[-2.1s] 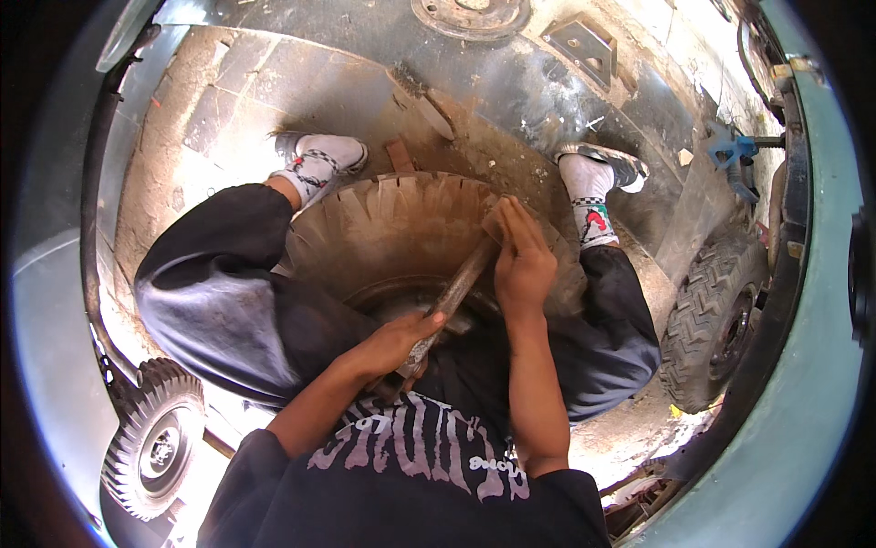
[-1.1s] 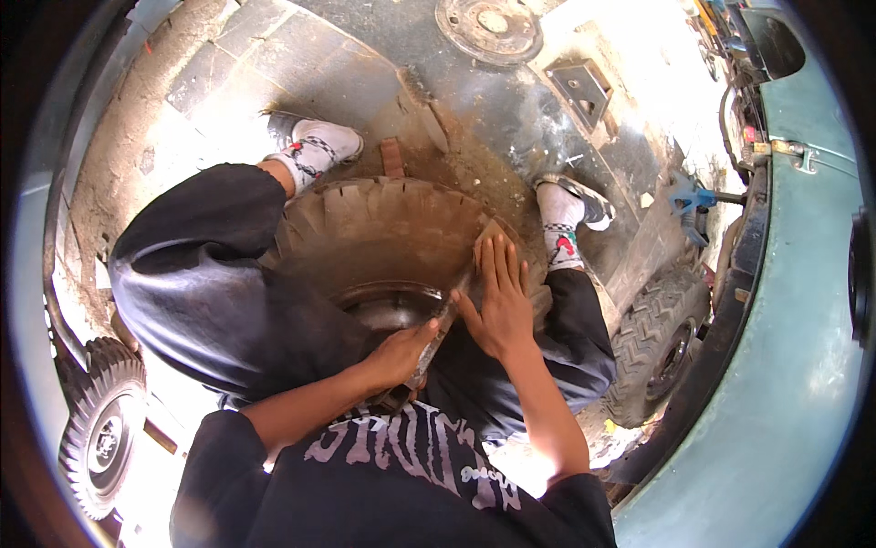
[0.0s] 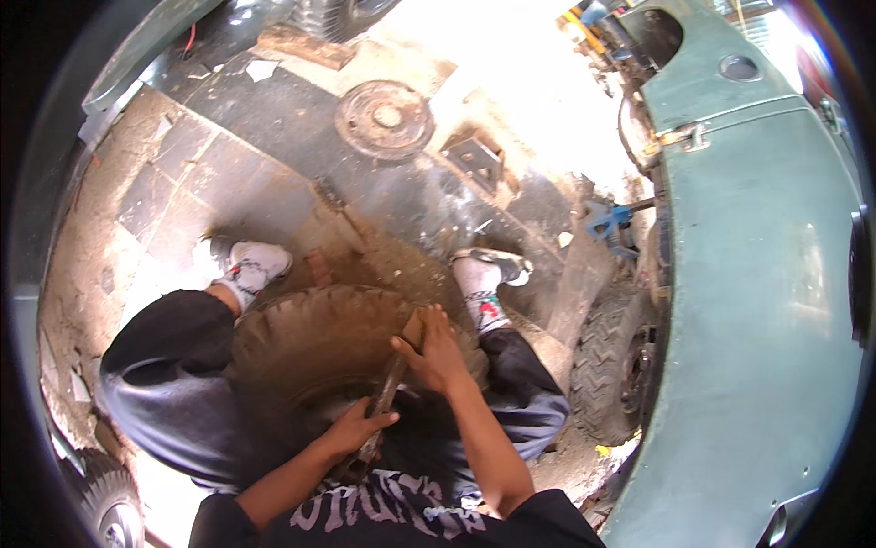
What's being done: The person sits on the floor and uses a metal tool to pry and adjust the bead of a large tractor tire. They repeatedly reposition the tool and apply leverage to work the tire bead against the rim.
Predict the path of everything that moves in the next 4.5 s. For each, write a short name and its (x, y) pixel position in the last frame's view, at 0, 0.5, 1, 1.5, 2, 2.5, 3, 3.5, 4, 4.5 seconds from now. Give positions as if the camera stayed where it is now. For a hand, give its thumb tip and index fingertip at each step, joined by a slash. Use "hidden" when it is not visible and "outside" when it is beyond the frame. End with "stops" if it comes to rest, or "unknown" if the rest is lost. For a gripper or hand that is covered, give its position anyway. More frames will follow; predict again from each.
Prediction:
curved metal pedal arm: (387, 389) (391, 393) (389, 390) (384, 388) (372, 384) (375, 383) (376, 382) (353, 365) stops
small brown piece of sandpaper: hidden hidden (443, 354) (449, 344) (446, 333) (450, 334) (453, 338) (449, 333) (431, 331) (430, 329)
left hand: (398, 414)/(385, 411) (401, 419)/(384, 412) (401, 414)/(384, 407) (381, 397)/(386, 400) (361, 383)/(370, 398) (364, 419)/(365, 385) (370, 405)/(368, 369) (362, 392)/(327, 365) (365, 380)/(314, 387) (368, 381)/(318, 388)
right hand: (392, 347)/(432, 309) (400, 379)/(436, 339) (423, 354)/(439, 340) (452, 354)/(452, 338) (452, 335)/(449, 328) (457, 333)/(459, 330) (462, 332)/(459, 332) (444, 335)/(453, 330) (423, 329)/(431, 323) (422, 326)/(433, 324)

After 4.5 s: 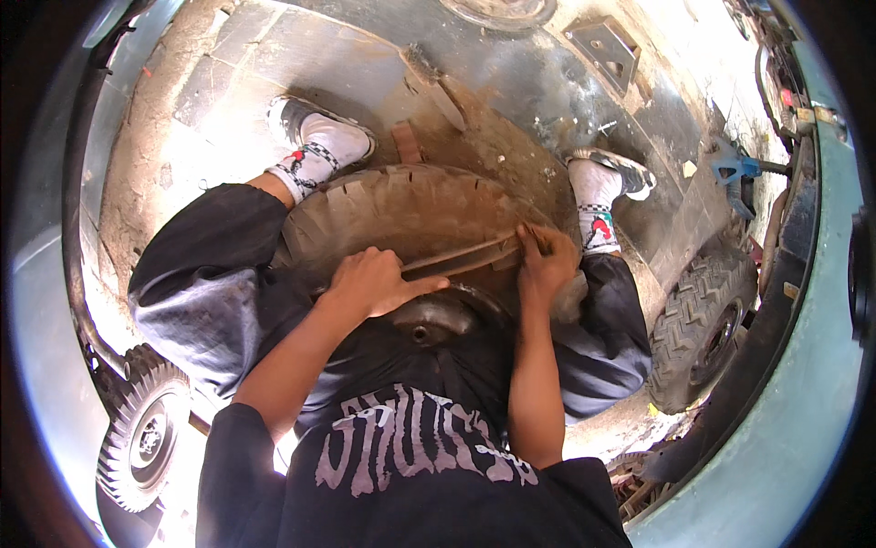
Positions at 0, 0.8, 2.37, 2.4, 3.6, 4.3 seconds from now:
small brown piece of sandpaper: (528, 234) (548, 238) (521, 239) (520, 237) (549, 234) (533, 234)
right hand: (520, 228)/(533, 229) (548, 230)/(554, 225) (518, 242)/(522, 232) (520, 240)/(523, 230) (538, 240)/(554, 229) (544, 239)/(547, 229)

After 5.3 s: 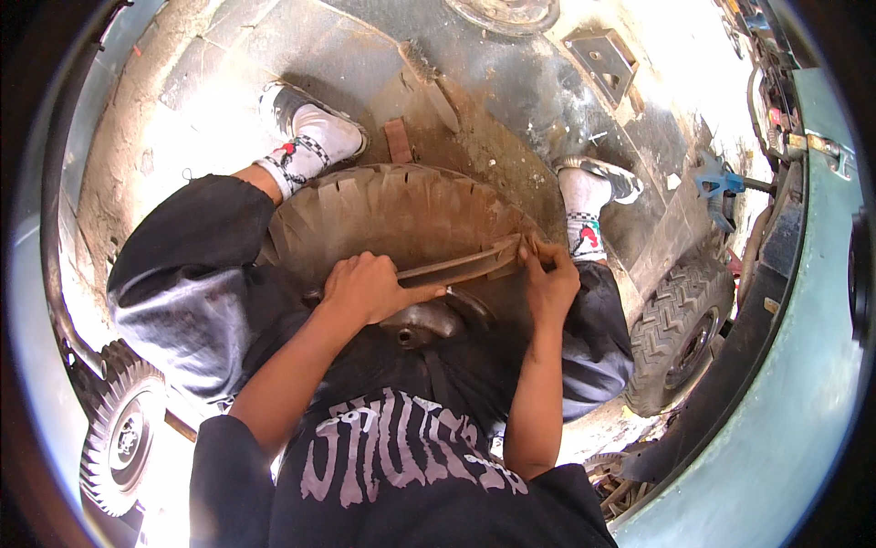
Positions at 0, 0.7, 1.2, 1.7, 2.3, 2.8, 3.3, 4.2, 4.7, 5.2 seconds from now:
small brown piece of sandpaper: (530, 245) (526, 237) (528, 264) (532, 244) (529, 259) (529, 236) (524, 257) (525, 262) (524, 258) (530, 241)
right hand: (524, 250)/(534, 242) (517, 244)/(526, 233) (521, 267)/(530, 261) (523, 250)/(533, 245) (518, 263)/(528, 247) (520, 242)/(528, 228) (519, 256)/(526, 241) (520, 261)/(527, 249) (518, 258)/(525, 245) (525, 243)/(531, 232)

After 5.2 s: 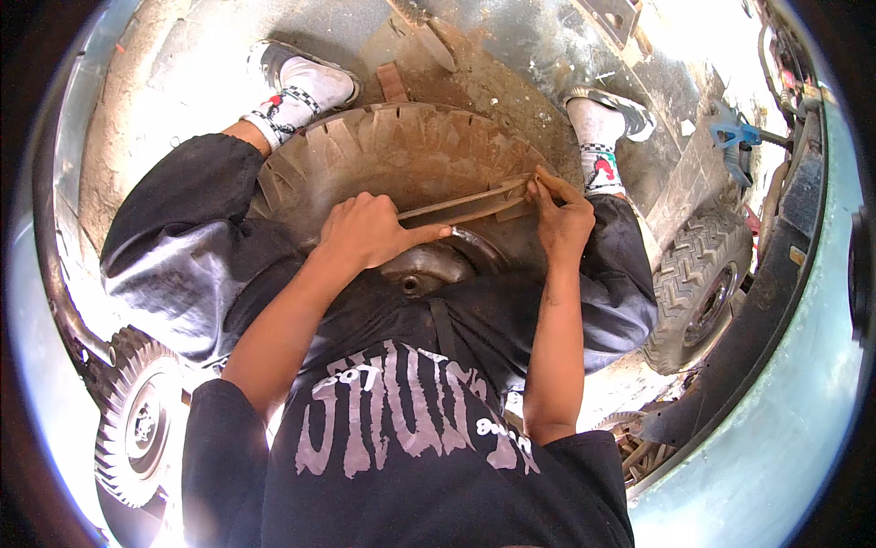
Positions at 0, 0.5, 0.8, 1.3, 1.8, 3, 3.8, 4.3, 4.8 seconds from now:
curved metal pedal arm: (430, 215) (438, 207) (452, 216) (462, 222) (457, 223) stops
small brown piece of sandpaper: (539, 181) (549, 197) (540, 178) (536, 146) (522, 163) (533, 153) (534, 154) (536, 151) (521, 178)
left hand: (449, 237)/(377, 234) (455, 211)/(418, 249) (467, 227)/(448, 240) (472, 240)/(441, 244) (467, 242)/(438, 236) (463, 239)/(440, 242) stops
right hand: (534, 184)/(540, 172) (548, 193)/(557, 184) (537, 181)/(549, 170) (528, 149)/(538, 144) (519, 157)/(527, 155) (534, 158)/(539, 140) (533, 159)/(537, 151) (532, 159)/(535, 153) (524, 169)/(530, 161)

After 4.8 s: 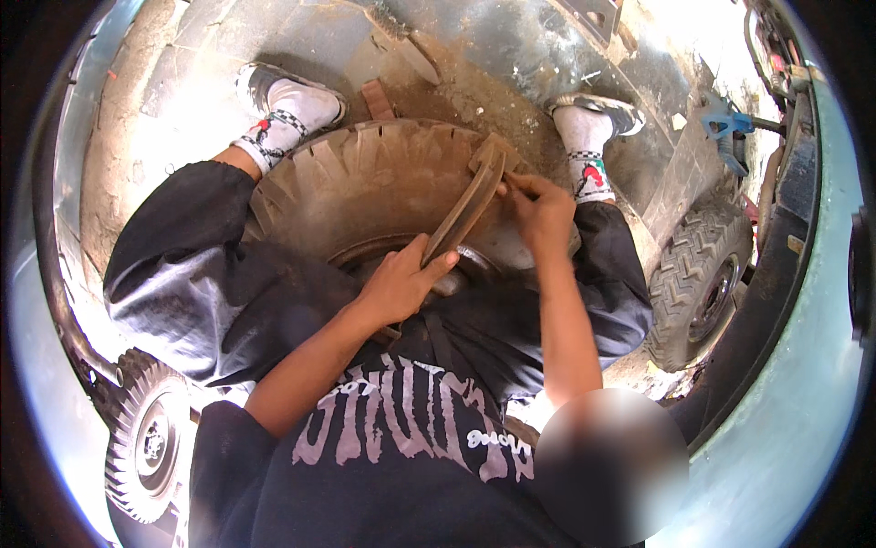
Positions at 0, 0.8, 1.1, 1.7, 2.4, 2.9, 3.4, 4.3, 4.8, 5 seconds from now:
small brown piece of sandpaper: (509, 182) (509, 168) (500, 189) (507, 182) (492, 179) (493, 176) (502, 162) (501, 162) (497, 167) (494, 165)
right hand: (511, 173)/(517, 164) (510, 178)/(512, 159) (502, 193)/(500, 173) (509, 183)/(503, 166) (498, 175)/(495, 161) (500, 180)/(499, 163) (504, 176)/(502, 160) (505, 181)/(497, 168) (507, 172)/(498, 159) (506, 170)/(495, 159)

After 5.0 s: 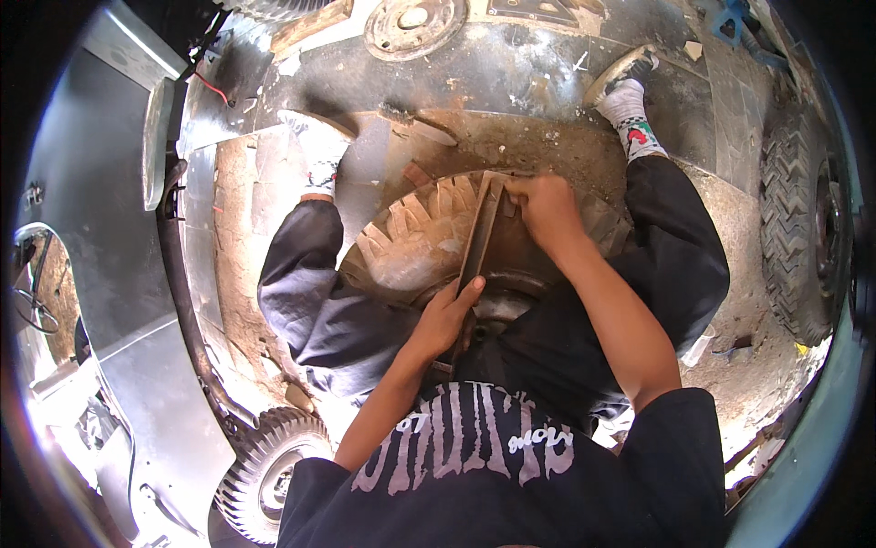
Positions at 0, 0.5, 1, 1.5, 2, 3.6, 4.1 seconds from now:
curved metal pedal arm: (471, 267) (469, 270) (465, 268) (463, 270) (461, 270) (471, 288) (464, 288)
small brown piece of sandpaper: (513, 192) (514, 186) (493, 173) (484, 173) (481, 172) (510, 188) (515, 219)
left hand: (480, 279)/(479, 300) (478, 280)/(476, 303) (473, 279)/(474, 296) (471, 283)/(472, 299) (470, 283)/(470, 300) (465, 305)/(470, 322) (451, 282)/(471, 316)
right hand: (525, 191)/(512, 187) (521, 186)/(512, 182) (505, 176)/(489, 169) (497, 173)/(478, 169) (490, 174)/(477, 166) (504, 191)/(503, 182) (514, 229)/(516, 210)

